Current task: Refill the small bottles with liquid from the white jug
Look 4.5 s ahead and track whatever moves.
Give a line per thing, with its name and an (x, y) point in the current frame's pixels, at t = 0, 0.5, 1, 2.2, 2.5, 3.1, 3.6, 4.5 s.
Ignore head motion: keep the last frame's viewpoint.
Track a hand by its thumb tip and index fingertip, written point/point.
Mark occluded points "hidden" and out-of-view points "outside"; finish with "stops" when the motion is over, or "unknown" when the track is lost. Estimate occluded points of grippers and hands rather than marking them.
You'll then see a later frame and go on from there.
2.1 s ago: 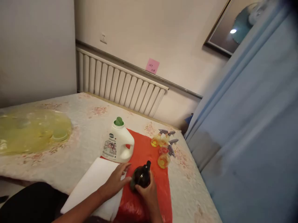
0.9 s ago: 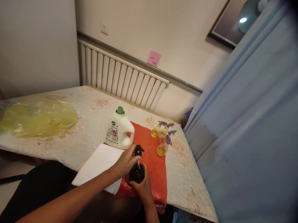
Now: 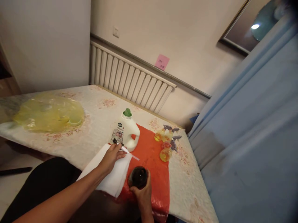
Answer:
dark green round bottle: (139, 178) (144, 163) (143, 122) (137, 113) (136, 113) (135, 111) (135, 109) (133, 107)
black pump head with tube: (118, 144) (113, 150) (115, 152) stops
left hand: (123, 143)/(122, 146) (115, 150)/(116, 150) (113, 151)/(116, 151) stops
right hand: (133, 187)/(146, 169) (140, 168)/(150, 156) (142, 128)/(147, 116) (140, 118)/(138, 107) (139, 117)/(136, 106) (138, 114)/(134, 105) (138, 111)/(134, 104) (136, 107)/(130, 103)

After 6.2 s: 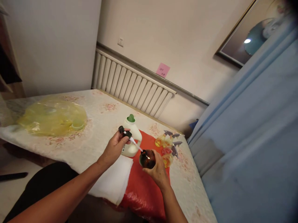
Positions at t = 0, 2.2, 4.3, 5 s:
dark green round bottle: (148, 159) (137, 124) stops
black pump head with tube: (125, 133) (138, 118) stops
clear yellow spray bottle: (167, 160) (167, 160) (140, 180) (134, 186)
gray and white trigger spray head: (174, 151) (174, 151) (152, 159) (147, 165)
left hand: (131, 137)/(131, 130) (122, 164)/(122, 161) (146, 167)/(149, 156) (147, 173)/(144, 167)
right hand: (145, 167)/(151, 150) (147, 149)/(153, 146) (140, 185)/(145, 165) (133, 193)/(136, 172)

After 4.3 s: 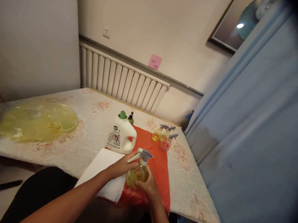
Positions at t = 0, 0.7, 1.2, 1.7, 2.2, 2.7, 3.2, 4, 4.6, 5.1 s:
clear yellow spray bottle: (136, 177) (129, 184) (128, 186) (129, 184) (130, 182) (131, 181) (140, 166) (134, 117) stops
gray and white trigger spray head: (145, 155) (139, 162) (136, 165) (140, 158) (135, 140) (125, 136) (98, 135) (106, 155) stops
left hand: (140, 163)/(144, 152) (141, 170)/(138, 164) (136, 172)/(139, 169) (138, 167)/(138, 160) (136, 148)/(136, 144) (128, 143)/(130, 141) (104, 140)/(109, 137) (109, 158)/(112, 157) stops
right hand: (135, 182)/(140, 162) (127, 191)/(131, 169) (125, 195)/(131, 171) unknown

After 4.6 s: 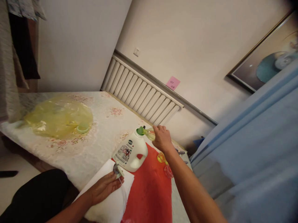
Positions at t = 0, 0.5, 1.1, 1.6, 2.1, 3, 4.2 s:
clear yellow spray bottle: (152, 134) (151, 133) (150, 131) (149, 129) (148, 129) hidden hidden
gray and white trigger spray head: (117, 171) (118, 171) (118, 171) (117, 170) (118, 171) (131, 144) (155, 172)
left hand: (118, 174)/(119, 173) (118, 174)/(119, 173) (118, 174)/(119, 173) (117, 174)/(119, 173) (118, 174)/(119, 174) (134, 148)/(133, 143) (156, 179)/(157, 174)
right hand: (156, 138)/(153, 129) (157, 137)/(153, 128) (156, 133)/(151, 124) (155, 130)/(149, 122) (153, 129)/(148, 122) unknown

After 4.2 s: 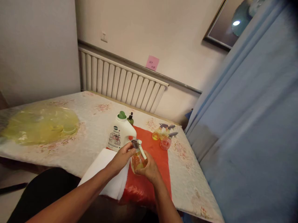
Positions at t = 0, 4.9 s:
gray and white trigger spray head: (137, 145) (142, 117)
left hand: (138, 149)/(140, 147) (116, 162)/(116, 159)

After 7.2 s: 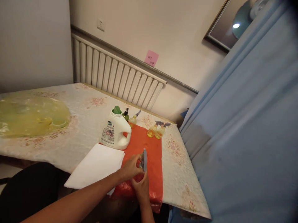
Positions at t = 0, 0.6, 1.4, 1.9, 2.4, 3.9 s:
clear pink spray bottle: (139, 175) (139, 175) (137, 172) (137, 172) (136, 172) (141, 136)
gray and white trigger spray head: (144, 160) (144, 160) (143, 145) (145, 142) (145, 145) (99, 148)
left hand: (142, 170)/(143, 163) (143, 168)/(143, 164) (145, 155)/(146, 149) (146, 153)/(147, 151) (145, 156)/(146, 154) (100, 155)/(104, 150)
right hand: (133, 176)/(141, 164) (132, 176)/(142, 162) (132, 177)/(143, 165) (133, 177)/(143, 164) (132, 177)/(143, 165) (137, 138)/(144, 129)

